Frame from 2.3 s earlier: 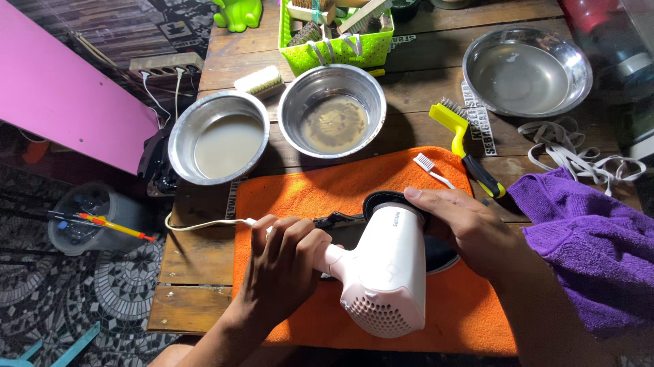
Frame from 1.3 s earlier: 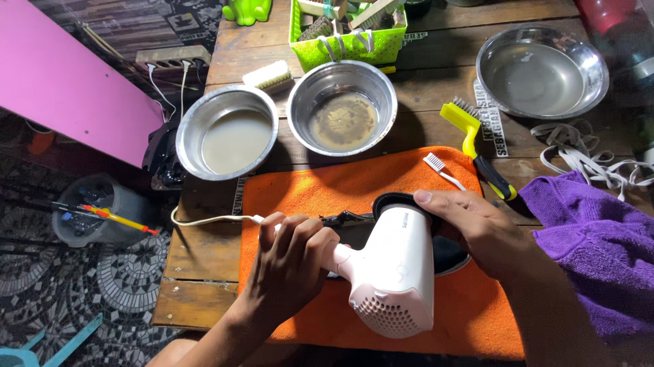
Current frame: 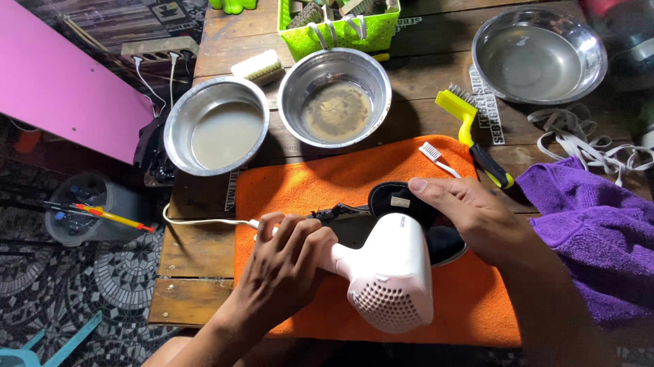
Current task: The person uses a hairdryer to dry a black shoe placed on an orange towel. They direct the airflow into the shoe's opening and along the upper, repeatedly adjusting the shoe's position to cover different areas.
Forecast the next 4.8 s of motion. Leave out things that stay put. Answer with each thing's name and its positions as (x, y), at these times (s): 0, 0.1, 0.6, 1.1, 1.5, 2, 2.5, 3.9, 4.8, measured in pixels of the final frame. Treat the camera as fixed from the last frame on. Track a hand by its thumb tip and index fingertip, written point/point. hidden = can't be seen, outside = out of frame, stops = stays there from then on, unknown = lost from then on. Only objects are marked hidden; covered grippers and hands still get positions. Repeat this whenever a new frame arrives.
white and pink hairdryer: (388, 273) (388, 275) (379, 265) (377, 264) (370, 259) (350, 253) (320, 262) (301, 241) (322, 238)
black sneaker: (368, 222) (369, 224) (402, 211) (403, 214) (424, 239) (413, 230) (388, 237) (377, 240) (380, 239)
left hand: (322, 246)/(328, 242) (324, 247)/(329, 243) (326, 248)/(320, 240) (322, 251)/(321, 241) (315, 247)/(312, 234) (293, 246)/(292, 227) (275, 262)/(272, 241) (243, 261)/(255, 222) (270, 258)/(271, 234)
right hand: (413, 185)/(393, 208) (414, 186)/(397, 212) (413, 181)/(391, 206) (415, 182)/(402, 211) (415, 185)/(396, 211) (430, 173)/(410, 190) (429, 175)/(422, 219) (422, 184)/(439, 221) (420, 182)/(444, 218)

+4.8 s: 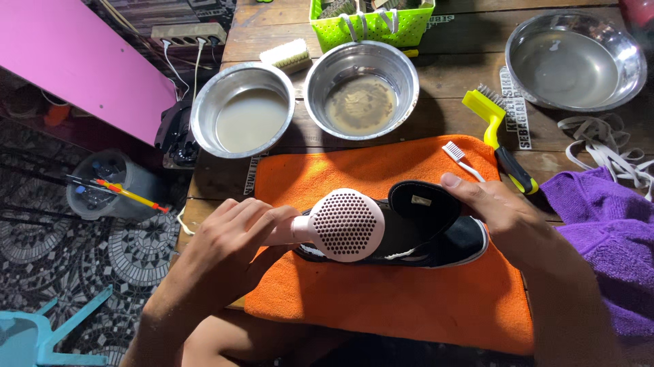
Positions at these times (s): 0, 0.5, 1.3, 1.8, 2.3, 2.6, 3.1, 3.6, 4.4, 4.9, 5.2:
white and pink hairdryer: (342, 225) (317, 230) (312, 228) (308, 225) (292, 226) (294, 233) (306, 241) (322, 243) (333, 273) (352, 278) (321, 252)
black sneaker: (399, 232) (394, 233) (395, 236) (394, 235) (386, 233) (386, 233) (385, 234) (386, 233) (414, 222) (386, 207) (400, 234)
left hand: (290, 240)/(293, 216) (262, 241)/(264, 219) (245, 248)/(259, 220) (236, 249)/(255, 218) (252, 247)/(250, 219) (255, 244)/(255, 222) (268, 248)/(262, 234) (287, 246)/(283, 228) (293, 247)/(299, 231) (303, 253)/(314, 236) (273, 237)/(283, 222)
right hand: (444, 178)/(466, 216) (444, 181)/(476, 218) (452, 185)/(452, 220) (451, 184)/(436, 221) (449, 182)/(420, 187) (448, 182)/(418, 188) (447, 185)/(419, 192) (446, 183)/(418, 197) (450, 160)/(443, 155) (408, 180)/(412, 180) (413, 180)/(418, 192)

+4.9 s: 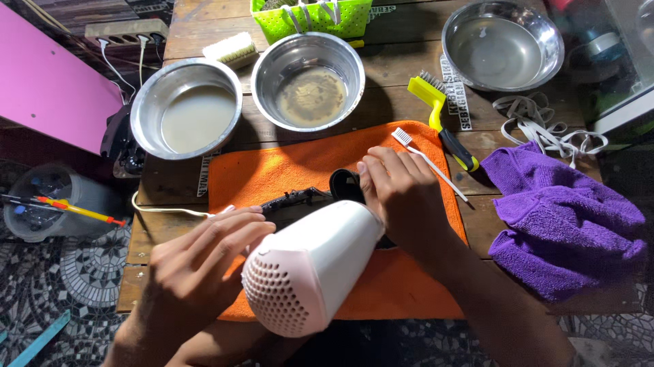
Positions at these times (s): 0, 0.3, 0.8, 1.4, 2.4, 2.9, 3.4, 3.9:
white and pink hairdryer: (309, 265) (278, 244) (273, 239) (263, 240) (258, 239) (257, 236) (260, 240) (289, 235)
black sneaker: (342, 194) (357, 218) (347, 216) (343, 216) (341, 216) (339, 216) (341, 218) (350, 217)
left hand: (257, 246)/(267, 227) (226, 234)/(236, 217) (228, 237)/(231, 216) (215, 236)/(220, 213) (207, 231)/(214, 211) (207, 228)/(211, 209) (204, 230)/(214, 213) (245, 233)/(244, 210)
right hand: (362, 166)/(366, 165) (366, 165)/(372, 176) (364, 171)/(374, 192) (353, 185)/(356, 196) (368, 254)/(341, 246) (357, 255)/(350, 252) (383, 219)/(368, 216) (379, 195)/(371, 192)

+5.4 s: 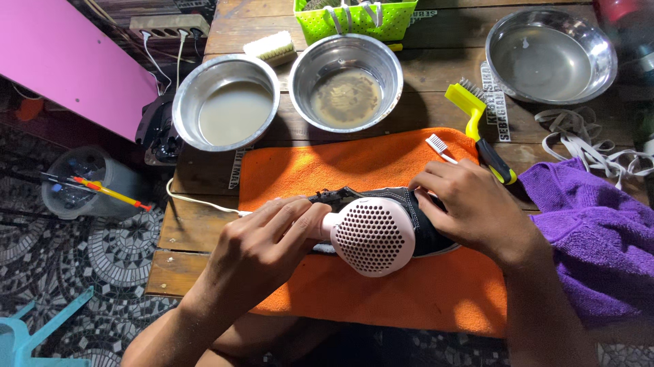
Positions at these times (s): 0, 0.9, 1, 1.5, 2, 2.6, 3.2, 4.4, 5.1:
white and pink hairdryer: (368, 236) (373, 232) (373, 231) (354, 226) (352, 225) (352, 227) (353, 226) (361, 233) (334, 224)
black sneaker: (393, 204) (384, 196) (384, 195) (406, 222) (405, 221) (406, 221) (406, 221) (397, 199) (392, 222)
left hand: (319, 223)/(322, 212) (325, 222)/(321, 205) (319, 219)/(319, 206) (301, 216)/(304, 204) (301, 224)/(303, 205) (300, 225)/(303, 206) (302, 225)/(304, 205) (308, 225)/(311, 210) (287, 227)/(287, 205)

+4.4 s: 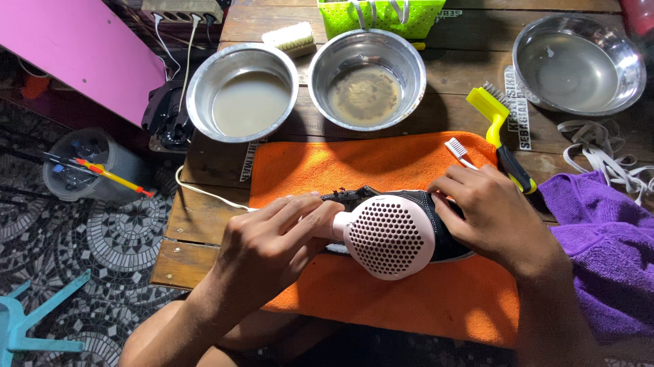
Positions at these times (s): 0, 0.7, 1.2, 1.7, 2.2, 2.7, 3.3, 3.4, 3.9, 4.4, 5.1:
white and pink hairdryer: (383, 236) (354, 226) (325, 220) (293, 213) (293, 248) (304, 285) (353, 291) (365, 292) (409, 311) (422, 313) (434, 319)
black sneaker: (414, 202) (407, 226) (390, 225) (382, 227) (386, 225) (371, 220) (368, 216) (368, 217) (373, 223) stops
left hand: (328, 225)/(333, 209) (305, 225)/(308, 203) (283, 228)/(280, 201) (247, 225)/(248, 203) (245, 244)/(241, 227) (251, 254)/(260, 248) (297, 262)/(305, 254) (315, 313)/(317, 257) (352, 286)/(367, 274) (368, 297)/(375, 277) (374, 303)/(386, 283)
right hand: (433, 203)/(432, 197) (432, 201)/(432, 197) (431, 201)/(430, 197) (429, 201)/(428, 198) (428, 200)/(427, 199) (396, 249)/(395, 235) (388, 212)/(396, 224) (387, 212)/(395, 224) (389, 222)/(403, 238) stops

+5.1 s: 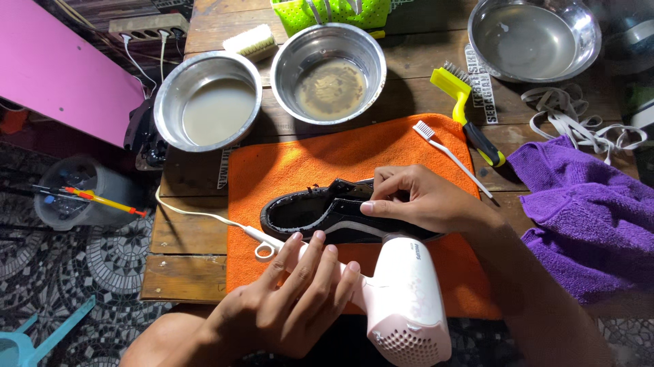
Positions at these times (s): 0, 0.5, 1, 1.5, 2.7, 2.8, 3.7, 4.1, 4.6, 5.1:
white and pink hairdryer: (403, 298) (399, 301) (351, 292) (341, 287) (349, 311) (342, 308) (288, 309) (274, 315) (242, 307) (202, 289)
left hand: (344, 289)/(354, 269) (345, 296)/(350, 269) (307, 310)/(308, 268) (289, 279)/(296, 263) (305, 309)/(306, 293) (293, 308)/(298, 294) (237, 320)/(237, 297) (227, 323)/(231, 306) (205, 308)/(198, 291) (162, 286)/(162, 269)

